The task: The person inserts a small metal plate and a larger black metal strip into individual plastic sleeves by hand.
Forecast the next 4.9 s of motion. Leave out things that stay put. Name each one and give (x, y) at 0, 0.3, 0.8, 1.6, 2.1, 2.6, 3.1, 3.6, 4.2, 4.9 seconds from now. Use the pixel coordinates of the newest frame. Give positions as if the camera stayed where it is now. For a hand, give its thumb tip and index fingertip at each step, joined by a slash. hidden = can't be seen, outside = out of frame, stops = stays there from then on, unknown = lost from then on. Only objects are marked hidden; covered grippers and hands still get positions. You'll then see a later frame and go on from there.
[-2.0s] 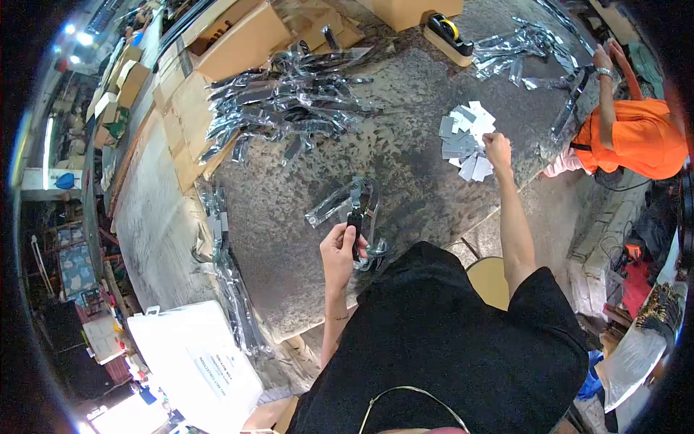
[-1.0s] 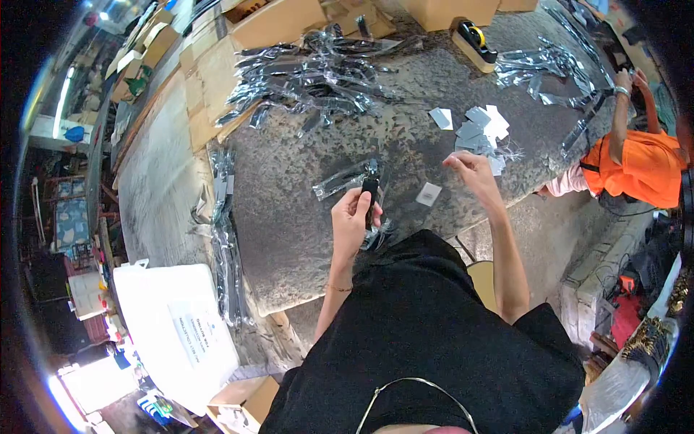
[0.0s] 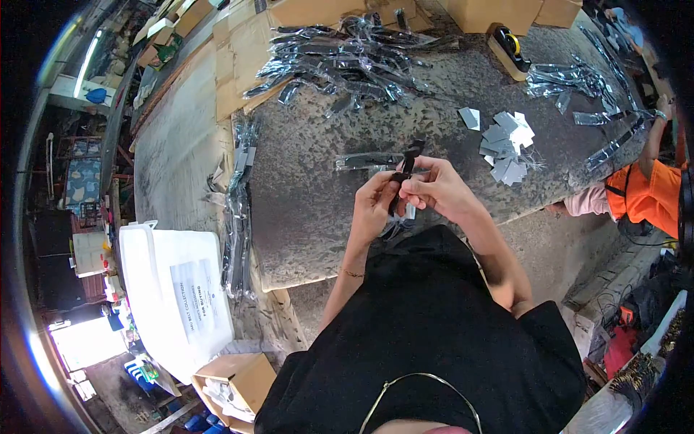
small grey rectangular plate: (409, 213) (400, 219) (415, 194) hidden hidden (410, 172) (410, 171) (410, 174) (410, 175) hidden
left hand: (395, 183)/(402, 177) (396, 183)/(404, 180) (396, 181)/(403, 181) (412, 177)/(406, 181) (401, 175)/(381, 175) (403, 178)/(383, 177) (403, 176)/(384, 177) (403, 178)/(386, 179) stops
right hand: (405, 183)/(399, 167) (418, 174)/(410, 174) (471, 143)/(463, 141) (420, 170)/(418, 162) (418, 175)/(417, 156) (426, 174)/(426, 158) (424, 182)/(425, 169) (422, 186)/(423, 172) (422, 187)/(420, 170) (413, 187)/(411, 177)

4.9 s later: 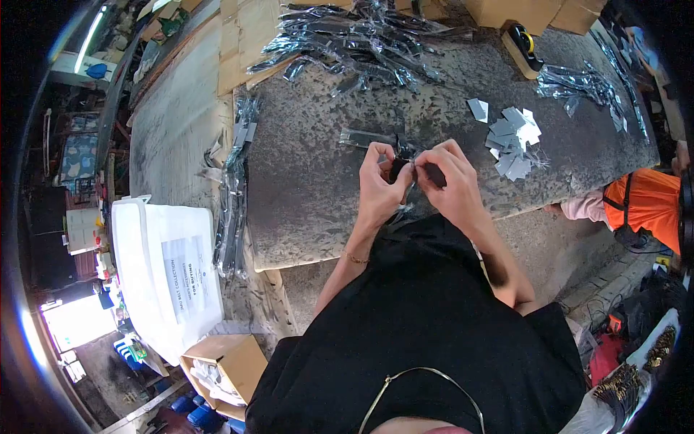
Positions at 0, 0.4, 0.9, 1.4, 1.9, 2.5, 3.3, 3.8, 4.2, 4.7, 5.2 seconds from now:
black strip in clear plastic sleeve: (399, 167) (405, 168) (413, 185) (415, 181) (415, 184) (413, 186) (425, 174) (425, 176) (428, 180) (428, 180) (431, 174)
small grey rectangular plate: hidden hidden (429, 156) (425, 151) (427, 155) (414, 159) (436, 142) (433, 145) (432, 152) stops
left hand: (411, 165)/(393, 159) (416, 165)/(401, 156) (415, 195)/(411, 145) (420, 194)/(409, 143) (422, 184)/(413, 143) (417, 177)/(406, 143) (423, 164)/(421, 163) (415, 165)/(412, 158) (419, 173)/(416, 157) (422, 170)/(421, 169) (426, 163)/(425, 163)
right hand: (423, 170)/(424, 159) (438, 185)/(435, 160) (442, 151)/(442, 137) (437, 146)/(444, 139) (438, 151)/(443, 140) (424, 164)/(427, 151) (449, 141)/(451, 120) (447, 132)/(445, 123) (442, 139)/(432, 145) (447, 142)/(446, 139) (441, 156)/(443, 148)

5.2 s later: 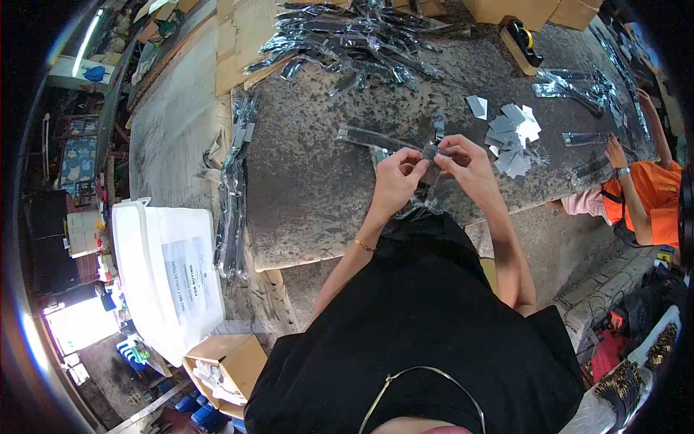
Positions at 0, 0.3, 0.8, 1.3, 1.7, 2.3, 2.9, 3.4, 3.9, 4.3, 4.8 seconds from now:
black strip in clear plastic sleeve: (429, 174) (435, 172) (435, 180) (433, 171) (435, 172) (436, 159) (433, 164) (427, 170) (433, 169) (440, 165) (434, 168)
small grey rectangular plate: (430, 154) (434, 150) (440, 156) (443, 153) (442, 155) (447, 145) (441, 151) (429, 157) (435, 159) (446, 151) (438, 158)
left hand: (424, 162)/(423, 162) (431, 160)/(428, 159) (437, 168)/(434, 165) (434, 175)/(431, 169) (432, 163)/(431, 161) (438, 169)/(437, 164) (436, 169)/(436, 163) (433, 169)/(432, 167) (437, 170)/(440, 159) stops
right hand: (439, 155)/(441, 146) (443, 154)/(445, 147) (449, 155)/(446, 145) (460, 140)/(460, 133) (457, 148)/(454, 142) (466, 144)/(476, 135) (458, 145)/(459, 136) (444, 157)/(442, 152) (448, 154)/(444, 152) (464, 126)/(462, 122) (450, 156)/(449, 151)

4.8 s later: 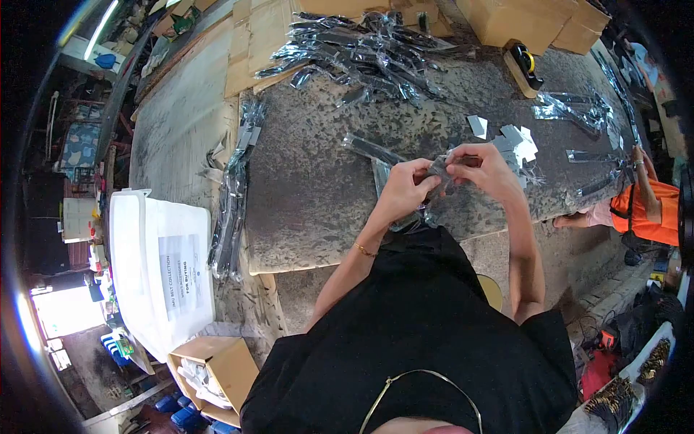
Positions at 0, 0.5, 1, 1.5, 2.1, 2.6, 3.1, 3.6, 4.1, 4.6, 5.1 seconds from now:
black strip in clear plastic sleeve: (435, 179) (437, 174) (438, 177) (446, 167) (447, 171) (455, 166) (449, 148) (444, 143) (426, 128) (415, 126) (409, 127)
small grey rectangular plate: (439, 169) (444, 162) (444, 168) (452, 160) (454, 161) hidden hidden hidden hidden hidden hidden
left hand: (437, 180)/(440, 174) (433, 174)/(430, 170) (433, 183)/(431, 185) (437, 175)/(436, 172) (447, 157)/(447, 159) (456, 147)/(464, 150) (459, 134)/(469, 146) (456, 138)/(460, 145) (433, 126)/(441, 128) (422, 127)/(431, 113) (417, 120)/(428, 120)
right hand: (450, 167)/(450, 163) (462, 149)/(459, 145) (464, 157)/(460, 153) (490, 132)/(492, 125) (469, 144)/(470, 133) (476, 129)/(479, 117) (483, 102)/(495, 85) (489, 112)/(497, 92) (453, 76)/(450, 55) (429, 60)/(426, 52) (417, 44)/(389, 33)

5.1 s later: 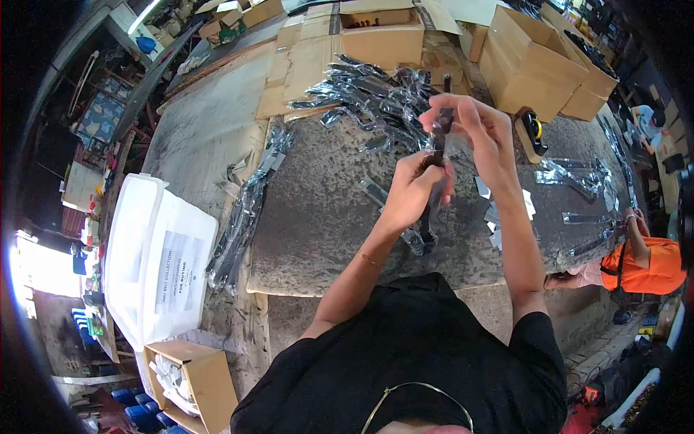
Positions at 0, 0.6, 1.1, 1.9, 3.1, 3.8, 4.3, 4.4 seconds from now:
black strip in clear plastic sleeve: (436, 174) (430, 163) (407, 171) (350, 162) (260, 137) (249, 148) (222, 212) (224, 208)
small grey rectangular plate: hidden (431, 169) (413, 170) (382, 172) (339, 159) (287, 160) (261, 161) (261, 161)
left hand: (440, 170)/(449, 171) (441, 168)/(449, 177) (414, 172)/(424, 180) (365, 193)/(374, 184) (241, 156)/(251, 154) (257, 264)/(262, 261) (209, 246)/(200, 241) (227, 245)/(222, 241)
right hand: (456, 113)/(434, 99) (435, 90)/(415, 96) (397, 90)/(377, 114) (306, 66)/(267, 113) (189, 111)/(197, 116) outside (288, 150)/(291, 144) (295, 202)/(298, 195)

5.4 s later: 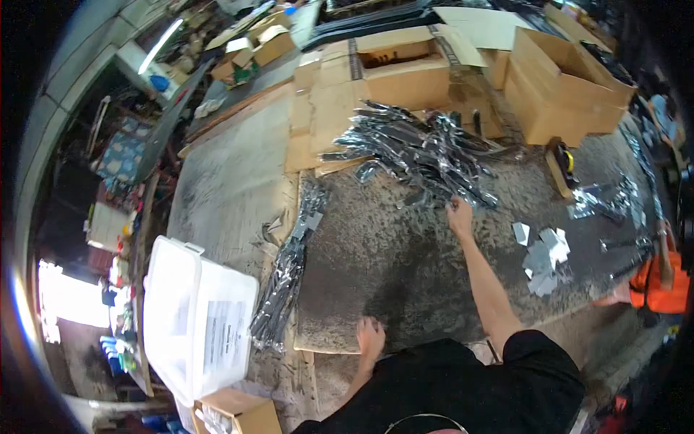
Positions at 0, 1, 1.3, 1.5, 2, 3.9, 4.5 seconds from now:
black strip in clear plastic sleeve: (450, 193) (448, 282) (436, 303) (416, 314) (410, 317) (514, 232) (466, 292)
left hand: (379, 323)/(376, 321) (461, 298)/(465, 291) (449, 314)/(446, 321) (426, 326)/(422, 331) (408, 333)/(412, 326) (516, 241)/(515, 247) (467, 297)/(470, 296)
right hand: (448, 209)/(453, 204) (479, 307)/(478, 295) (480, 294)/(478, 291) (456, 281)/(456, 283) (462, 270)/(458, 272) (539, 164)/(539, 177) (499, 229)/(502, 223)

